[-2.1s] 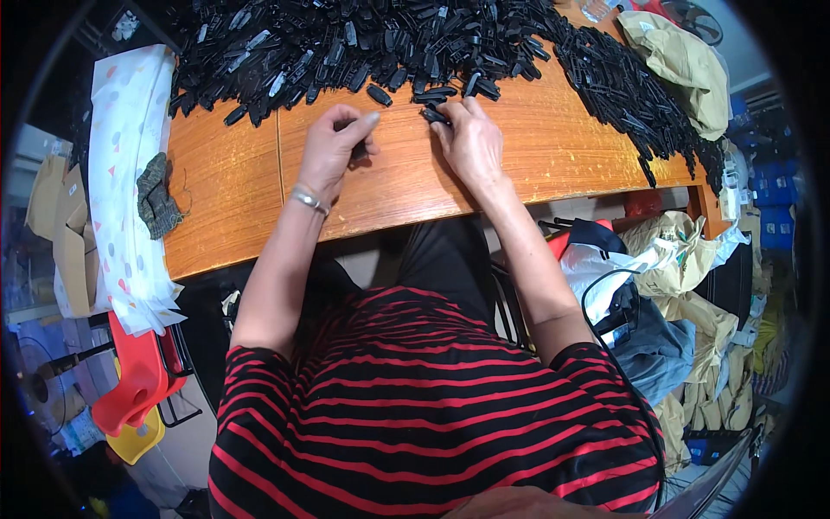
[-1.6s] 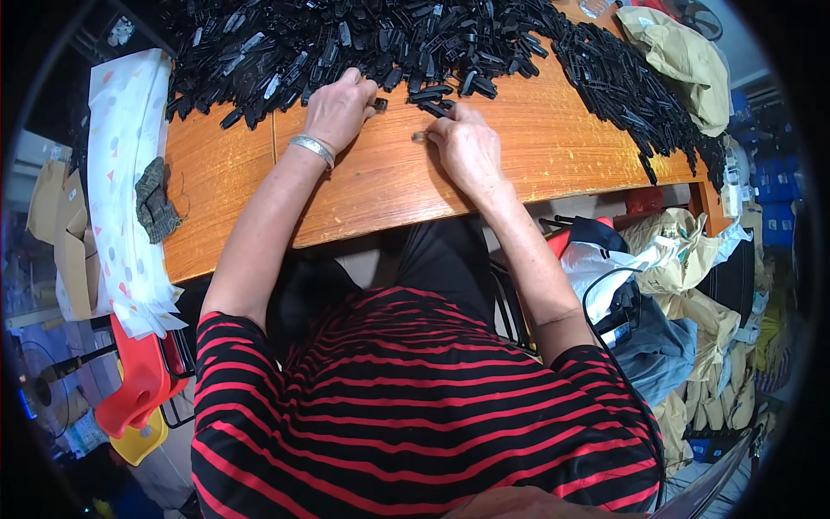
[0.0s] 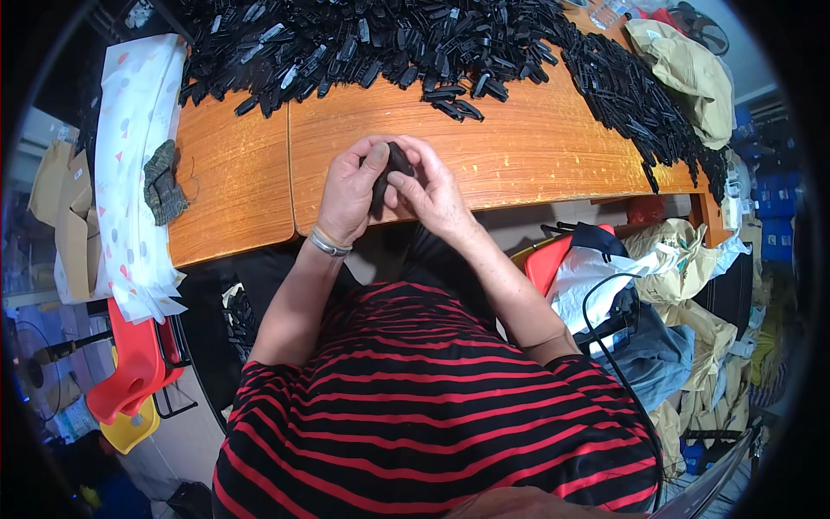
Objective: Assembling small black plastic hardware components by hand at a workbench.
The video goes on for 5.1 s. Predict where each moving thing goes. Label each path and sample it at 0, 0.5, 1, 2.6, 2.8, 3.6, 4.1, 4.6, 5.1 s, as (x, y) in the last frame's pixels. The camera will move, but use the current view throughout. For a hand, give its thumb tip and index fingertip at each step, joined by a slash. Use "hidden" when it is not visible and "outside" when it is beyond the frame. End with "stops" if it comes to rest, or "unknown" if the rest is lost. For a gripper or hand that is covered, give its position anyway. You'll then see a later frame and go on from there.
black plastic clip body: hidden hidden hidden (360, 142) (360, 145) (386, 147) (386, 167) (385, 171) hidden
black plastic loop frame: hidden hidden hidden (425, 148) (424, 146) (404, 151) (392, 171) hidden hidden
left hand: (383, 145)/(404, 149) (253, 276)/(260, 272) (378, 109)/(381, 85) (377, 143)/(366, 137) (374, 144)/(360, 136) (388, 158)/(388, 142) (376, 151)/(393, 153) (387, 141)/(397, 153) (392, 138)/(386, 125)
right hand: (391, 176)/(394, 144) (386, 176)/(384, 154) (424, 115)/(446, 112) (430, 155)/(438, 143) (428, 154)/(440, 143) (402, 164)/(407, 148) (385, 179)/(406, 147) (385, 182)/(391, 149) (455, 113)/(455, 104)

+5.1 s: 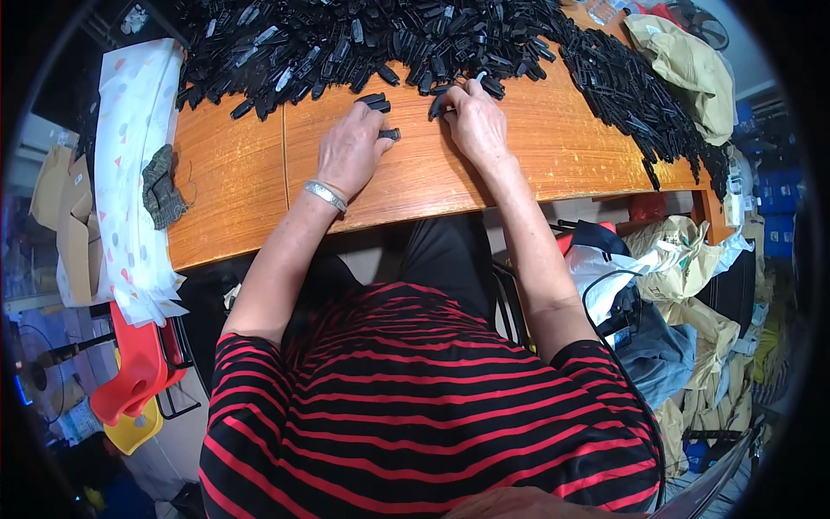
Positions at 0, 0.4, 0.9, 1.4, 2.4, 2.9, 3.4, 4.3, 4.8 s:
black plastic clip body: (388, 134) (378, 134) (393, 133) (389, 131) (396, 136) (388, 181) hidden hidden hidden
black plastic loop frame: hidden (438, 125) (407, 124) (404, 133) (408, 142) hidden hidden hidden hidden
black plastic clip body: (380, 106) (380, 106) (380, 106) (380, 106) (380, 106) (380, 106) (380, 106) (372, 123) (376, 123)
black plastic loop frame: (436, 108) (428, 113) (428, 111) (428, 111) (428, 111) (428, 111) (425, 116) (429, 132) (431, 131)
left hand: (387, 139)/(381, 126) (397, 143)/(387, 138) (397, 144)/(399, 135) (386, 139)/(392, 132) (395, 143)/(399, 129) (383, 158)/(394, 178) (244, 255)/(243, 244) (374, 122)/(369, 110) (374, 132)/(374, 115)
right hand: (451, 112)/(451, 103) (438, 129)/(449, 122) (407, 136)/(416, 126) (404, 143)/(411, 130) (406, 151)/(413, 138) (367, 195)/(387, 170) (427, 118)/(429, 111) (442, 136)/(437, 124) (440, 127)/(446, 125)

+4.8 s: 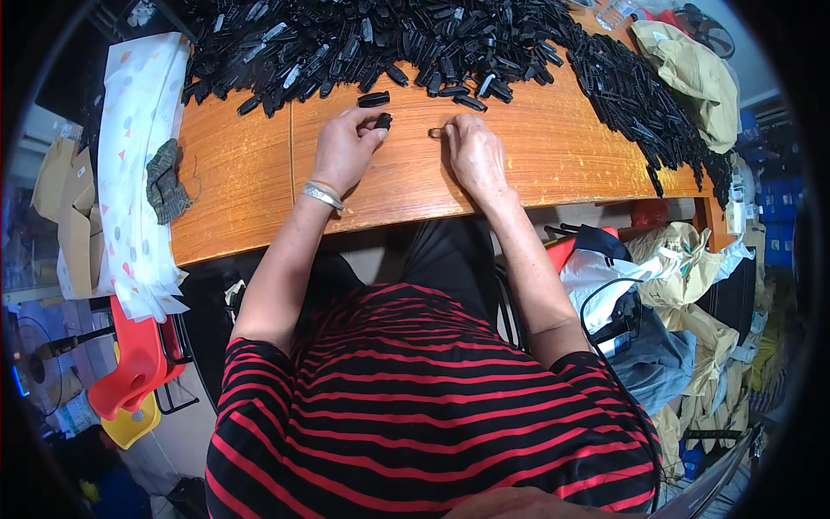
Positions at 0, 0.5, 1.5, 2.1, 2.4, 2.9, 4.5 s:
black plastic clip body: (383, 123) (389, 134) (401, 142) (409, 151) (412, 155) (419, 162) hidden
black plastic loop frame: (438, 132) (435, 137) (410, 150) (416, 156) (419, 159) (423, 164) hidden
black plastic clip body: (373, 99) (373, 99) (373, 99) (373, 99) (373, 99) (373, 99) (402, 128)
black plastic loop frame: (469, 103) (469, 103) (469, 103) (469, 103) (469, 103) (469, 103) (421, 125)
left hand: (381, 132)/(380, 115) (390, 135)/(389, 122) (411, 151)/(409, 126) (390, 148)/(407, 161) (397, 151)/(411, 161) (429, 168)/(431, 153) (397, 133)/(400, 123)
right hand: (446, 128)/(452, 126) (440, 145)/(447, 133) (410, 160)/(417, 140) (382, 183)/(393, 144) (384, 184)/(396, 143) (408, 170)/(408, 133) (418, 136)/(425, 124)

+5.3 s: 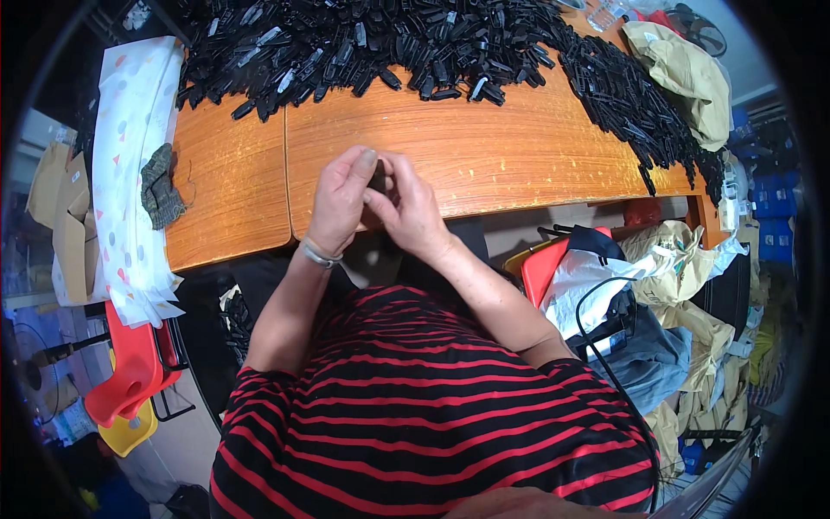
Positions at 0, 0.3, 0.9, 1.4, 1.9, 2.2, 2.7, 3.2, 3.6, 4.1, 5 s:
black plastic clip body: (377, 176) (280, 246) hidden hidden hidden hidden hidden hidden hidden hidden hidden
black plastic clip body: hidden hidden hidden (350, 163) (350, 178) (362, 160) (375, 154) hidden hidden hidden hidden
black plastic loop frame: hidden hidden hidden (413, 119) (419, 141) (390, 159) (388, 159) hidden hidden hidden hidden
black plastic loop frame: hidden hidden hidden hidden hidden hidden hidden hidden hidden (447, 119) (407, 137)
left hand: (367, 150)/(386, 167) (282, 215)/(292, 240) (259, 223)/(260, 217) (346, 154)/(352, 144) (344, 180)/(355, 167) (360, 166)/(361, 151) (370, 162)/(373, 142) (374, 173)/(388, 177) (394, 151)/(406, 145) (395, 147)/(389, 141) (394, 142)/(395, 118)
right hand: (363, 192)/(377, 155) (337, 215)/(337, 181) (417, 110)/(405, 91) (426, 126)/(418, 114) (421, 152)/(439, 144) (396, 171)/(400, 153) (389, 171)/(394, 153) (366, 207)/(374, 171) (446, 118)/(447, 104) (455, 123)/(461, 114) (407, 151)/(413, 133)

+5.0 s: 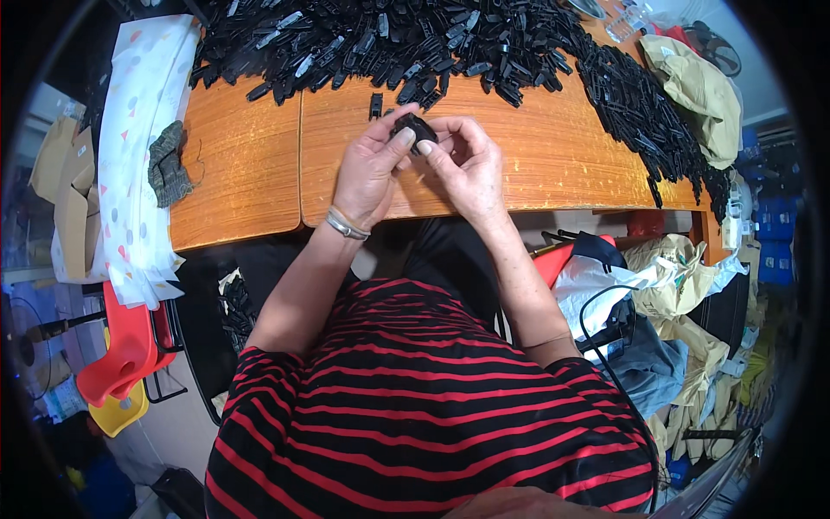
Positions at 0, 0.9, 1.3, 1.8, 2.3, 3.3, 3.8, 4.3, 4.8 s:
black plastic clip body: (405, 128) (391, 141) (391, 156) hidden hidden hidden hidden hidden hidden
black plastic loop frame: (423, 131) (416, 143) (406, 160) hidden hidden hidden hidden hidden hidden
black plastic clip body: (391, 120) (391, 120) (391, 120) (391, 120) (391, 120) (401, 140) (406, 138) (401, 155) (396, 165)
black plastic loop frame: hidden hidden (456, 144) (456, 144) (457, 149) (440, 147) (422, 145) (412, 163) hidden
left hand: (410, 135)/(412, 111) (398, 149)/(394, 128) (402, 152)/(406, 137) (343, 171)/(361, 191) (284, 189)/(286, 175) (395, 146)/(392, 137) (405, 154)/(406, 132) (403, 151)/(412, 145) (390, 130)/(403, 143)
right hand: (423, 145)/(429, 128) (416, 155)/(424, 139) (401, 172)/(416, 151) (351, 215)/(360, 177) (444, 156)/(464, 142) (440, 159)/(448, 148) (421, 157)/(427, 143) (406, 175)/(421, 148) (398, 172)/(409, 145)

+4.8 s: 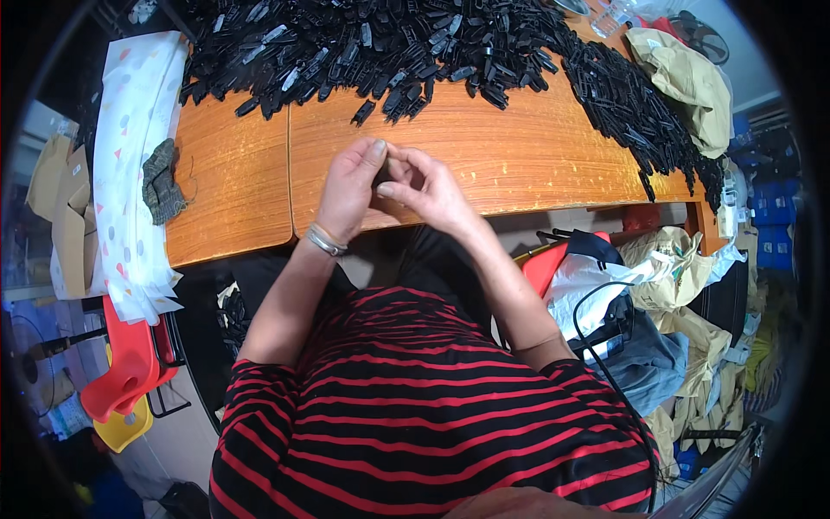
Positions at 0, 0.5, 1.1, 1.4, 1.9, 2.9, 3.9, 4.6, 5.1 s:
black plastic clip body: (363, 113) (369, 110) (368, 125) (374, 145) (396, 144) (390, 152) hidden hidden hidden
black plastic loop frame: hidden hidden (430, 116) (400, 124) (412, 126) (399, 160) hidden hidden hidden
black plastic clip piece: hidden hidden hidden hidden hidden hidden (485, 98) (446, 131) (448, 122)
left hand: (378, 139)/(392, 151) (368, 114)/(356, 108) (371, 132)/(355, 124) (399, 145)/(384, 127) (397, 143)/(396, 135) (391, 146)/(403, 147) (289, 195)/(286, 190) (408, 118)/(406, 117) (413, 122)/(416, 117)
right hand: (388, 180)/(398, 153) (437, 86)/(431, 79) (419, 124)/(439, 125) (400, 132)/(409, 129) (408, 134)/(421, 125) (398, 163)/(413, 137) (487, 100)/(496, 90) (436, 136)/(457, 121) (455, 129)/(466, 115)

